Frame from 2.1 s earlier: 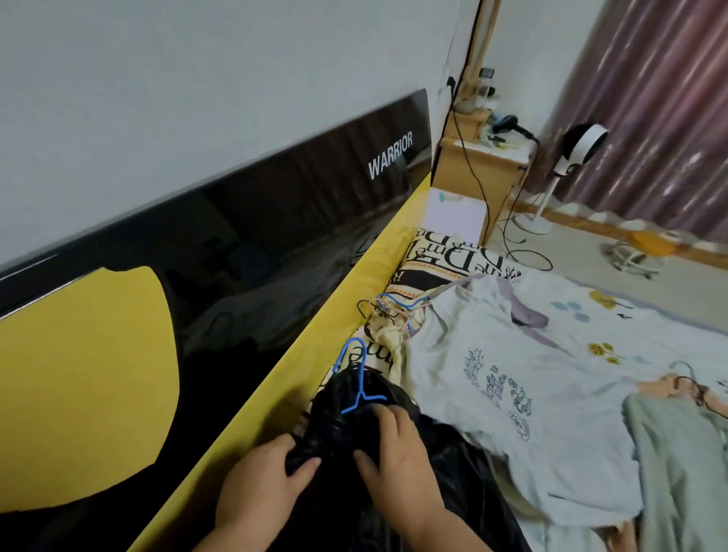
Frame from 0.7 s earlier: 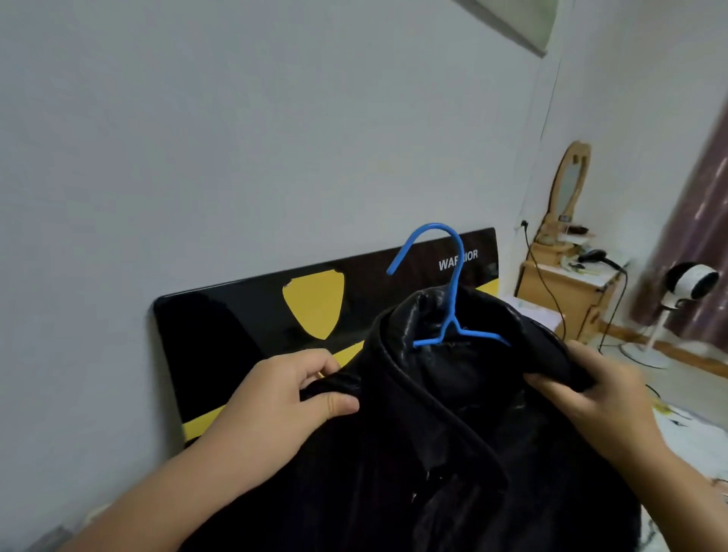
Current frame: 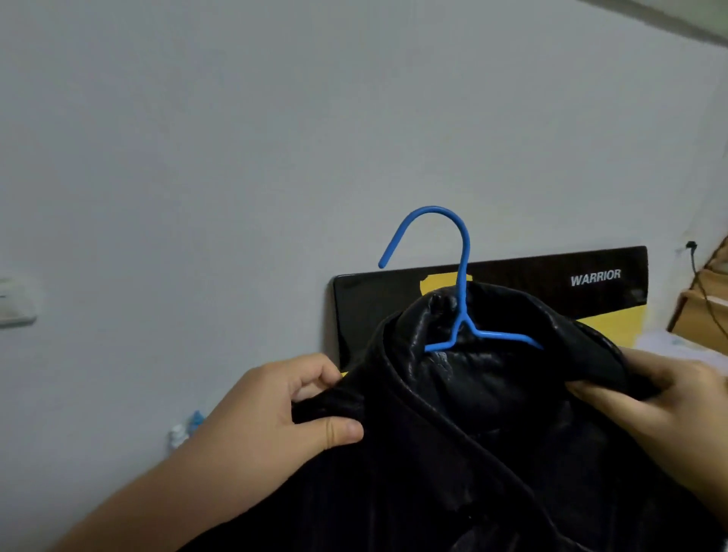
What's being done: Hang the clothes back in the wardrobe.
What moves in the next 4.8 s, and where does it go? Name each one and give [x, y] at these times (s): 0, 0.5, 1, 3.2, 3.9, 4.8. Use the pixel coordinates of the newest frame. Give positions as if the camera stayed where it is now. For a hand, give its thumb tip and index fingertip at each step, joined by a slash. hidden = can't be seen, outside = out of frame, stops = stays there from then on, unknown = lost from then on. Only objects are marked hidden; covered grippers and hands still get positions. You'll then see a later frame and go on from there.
black leather jacket on blue hanger: [466, 450] outside hidden hidden hidden hidden
left hand: [376, 432]/[358, 401] [283, 516]/[311, 443] unknown
right hand: [594, 373]/[568, 374] [434, 507]/[456, 483] unknown

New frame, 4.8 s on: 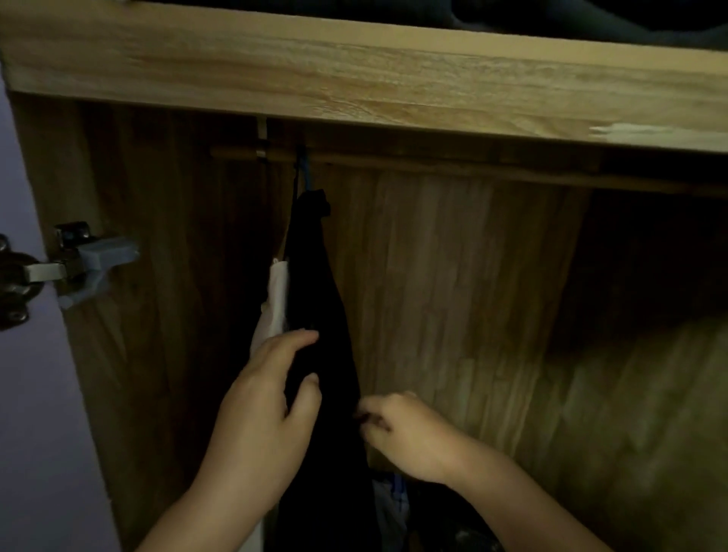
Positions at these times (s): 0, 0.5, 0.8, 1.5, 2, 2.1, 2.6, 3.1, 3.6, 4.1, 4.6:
black leather jacket on blue hanger: [324, 398] [376, 456] [376, 456] hidden hidden hidden hidden hidden hidden hidden hidden
left hand: [317, 365]/[330, 319] outside/[621, 501] outside unknown
right hand: [361, 418]/[343, 413] outside outside unknown

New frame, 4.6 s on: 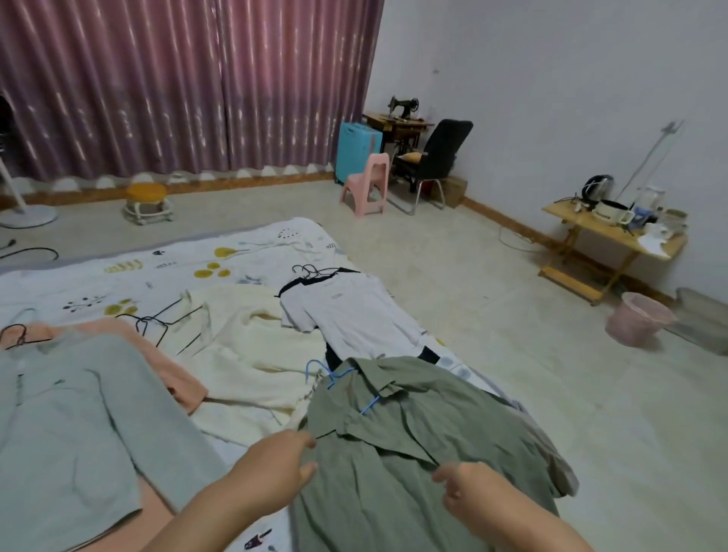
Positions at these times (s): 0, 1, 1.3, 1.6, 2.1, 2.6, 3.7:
bunch of olive green shirts on hangers: [415, 450] [415, 450] [385, 410] [395, 405] [410, 382] [477, 406] [653, 466]
left hand: [321, 454]/[320, 433] [327, 391]/[313, 371] [332, 401]/[314, 382] [339, 404]/[328, 403] [368, 371]/[367, 357] [440, 388]/[440, 355] outside
right hand: [441, 486]/[425, 474] [341, 377]/[326, 354] [341, 388]/[331, 379] [359, 414]/[344, 392] [370, 358]/[368, 343] [450, 363]/[447, 354] outside

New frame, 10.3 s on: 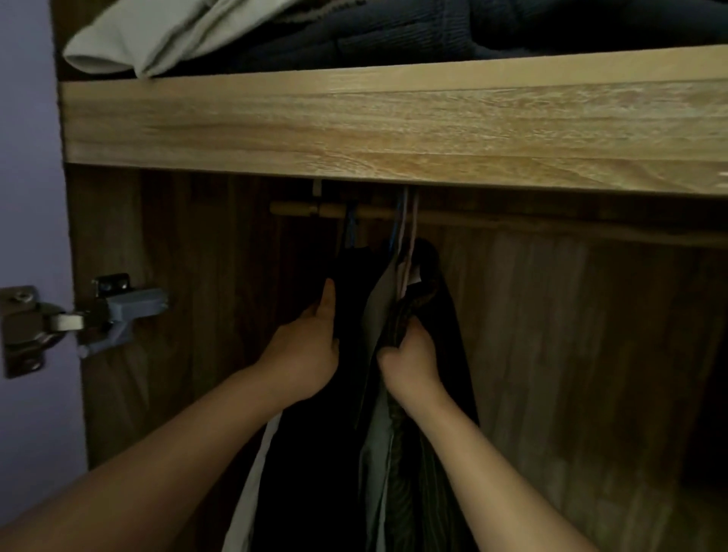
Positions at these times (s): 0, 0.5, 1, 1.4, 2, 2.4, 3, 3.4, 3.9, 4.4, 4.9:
black leather jacket on blue hanger: [313, 432] [282, 443] outside outside outside outside hidden hidden hidden hidden hidden
bunch of olive green shirts on hangers: [409, 421] [386, 451] outside outside outside hidden hidden hidden hidden hidden hidden
left hand: [342, 330]/[331, 268] [329, 314]/[322, 266] [324, 392]/[315, 318] outside unknown
right hand: [387, 353]/[390, 309] [336, 368]/[345, 350] [370, 508]/[399, 443] outside unknown

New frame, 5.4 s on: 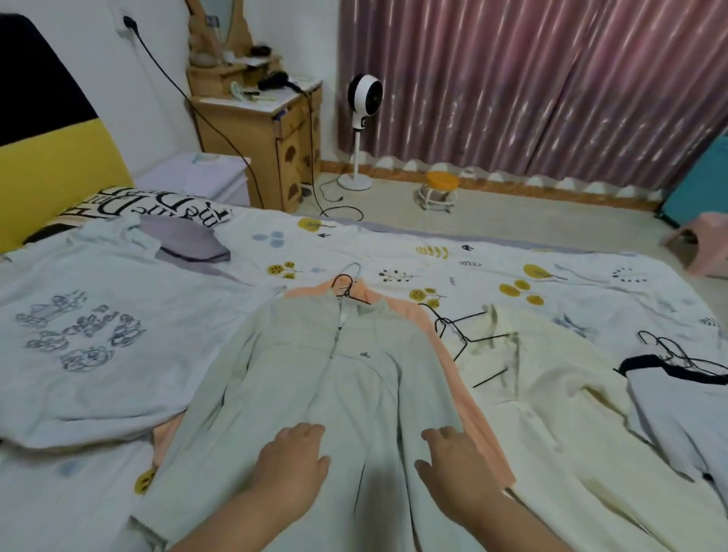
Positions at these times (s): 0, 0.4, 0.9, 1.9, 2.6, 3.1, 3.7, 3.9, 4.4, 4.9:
pale green jacket and peach top on hangers: [330, 421] [330, 421] [330, 421] [322, 423] [335, 458] hidden hidden hidden hidden hidden
left hand: [330, 442]/[326, 413] [347, 376]/[339, 351] [341, 387]/[338, 369] [335, 389]/[332, 383] [369, 179]/[371, 183] unknown
right hand: [414, 450]/[421, 430] [410, 369]/[419, 353] [390, 318]/[404, 302] [358, 390]/[373, 391] [458, 467]/[502, 431] unknown

